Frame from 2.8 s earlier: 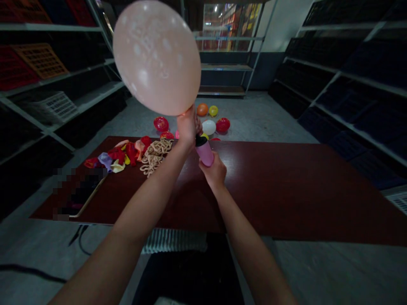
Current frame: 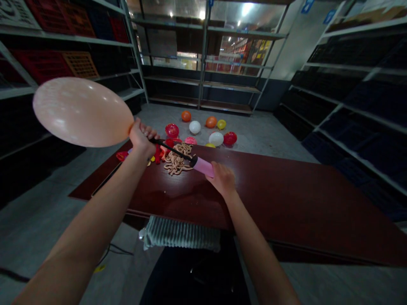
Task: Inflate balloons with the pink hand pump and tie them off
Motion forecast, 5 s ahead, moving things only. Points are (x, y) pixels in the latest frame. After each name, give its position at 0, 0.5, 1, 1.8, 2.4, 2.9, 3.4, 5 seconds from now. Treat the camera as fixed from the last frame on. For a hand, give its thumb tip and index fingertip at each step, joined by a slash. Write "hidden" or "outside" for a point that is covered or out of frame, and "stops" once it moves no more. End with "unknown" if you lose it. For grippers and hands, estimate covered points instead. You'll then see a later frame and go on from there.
peach printed balloon: (83, 112) (161, 61) (177, 94) (99, 118) (175, 69) (167, 113) (121, 118) (134, 120)
pink hand pump: (203, 167) (219, 160) (216, 160) (202, 167) (221, 159) (215, 163) (207, 167) (206, 168)
left hand: (141, 116)/(142, 131) (202, 94)/(199, 114) (202, 123)/(201, 135) (146, 125)/(145, 134) (209, 100)/(207, 119) (197, 130)/(195, 140) (158, 127)/(157, 136) (172, 135)/(172, 144)
right hand: (209, 173)/(210, 165) (213, 168)/(219, 161) (214, 168)/(218, 162) (208, 173)/(210, 164) (215, 166)/(221, 161) (215, 170)/(219, 165) (210, 174)/(214, 168) (209, 174)/(213, 167)

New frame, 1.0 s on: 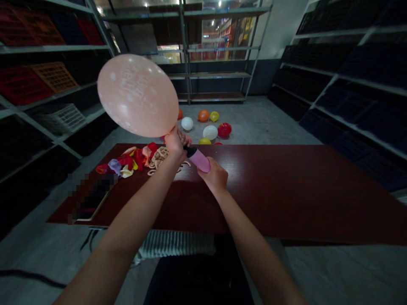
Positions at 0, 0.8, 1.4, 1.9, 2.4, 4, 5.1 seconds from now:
peach printed balloon: (138, 96) (53, 138) (122, 67) (134, 118) (84, 132) (98, 132) (159, 87)
pink hand pump: (200, 160) (186, 170) (203, 159) (199, 163) (191, 169) (191, 170) (207, 159)
left hand: (176, 123)/(176, 136) (116, 134)/(114, 145) (175, 97)/(177, 118) (174, 131)/(173, 142) (131, 134)/(131, 145) (148, 141)/(149, 150) (191, 114)/(193, 127)
right hand: (200, 168)/(204, 160) (195, 174)/(195, 164) (201, 166)/(207, 160) (201, 169)/(205, 164) (197, 174)/(201, 167) (195, 176)/(199, 167) (201, 165)/(210, 160)

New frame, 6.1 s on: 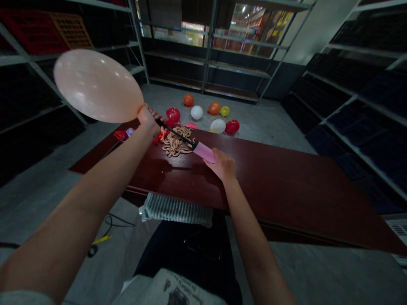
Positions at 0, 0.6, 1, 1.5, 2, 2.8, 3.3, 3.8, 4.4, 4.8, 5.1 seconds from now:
peach printed balloon: (99, 86) (152, 32) (195, 58) (127, 100) (92, 89) (195, 40) (128, 100) (89, 77) (190, 40) (165, 82) (137, 96)
pink hand pump: (204, 152) (218, 146) (225, 145) (209, 151) (202, 153) (224, 145) (205, 151) (203, 152) (221, 145) (212, 148) (205, 151)
left hand: (150, 105)/(149, 113) (199, 54)/(198, 78) (217, 105)/(216, 117) (171, 111)/(172, 122) (141, 101)/(143, 112) (224, 100)/(220, 113) (170, 114)/(169, 123) (144, 97)/(144, 108) (219, 95)/(215, 109) (198, 110)/(195, 121) (176, 115)/(173, 123)
right hand: (206, 159)/(211, 151) (211, 153)/(219, 148) (219, 153)/(227, 147) (210, 158)/(216, 151) (204, 160)/(209, 154) (217, 151)/(224, 149) (207, 158)/(212, 154) (204, 158)/(209, 153) (214, 152)/(221, 150) (210, 155)/(217, 151) (206, 157)/(212, 152)

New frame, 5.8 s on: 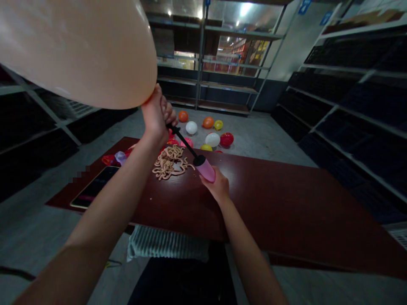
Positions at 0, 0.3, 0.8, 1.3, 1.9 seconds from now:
peach printed balloon: (79, 49) (180, 52) (152, 110) (87, 110) (152, 50)
pink hand pump: (205, 169) (214, 166) (203, 168) (196, 173) (212, 168)
left hand: (157, 83)/(159, 107) (214, 101)/(208, 120) (186, 132)/(182, 141) (140, 125)/(137, 135) (199, 83)/(194, 106)

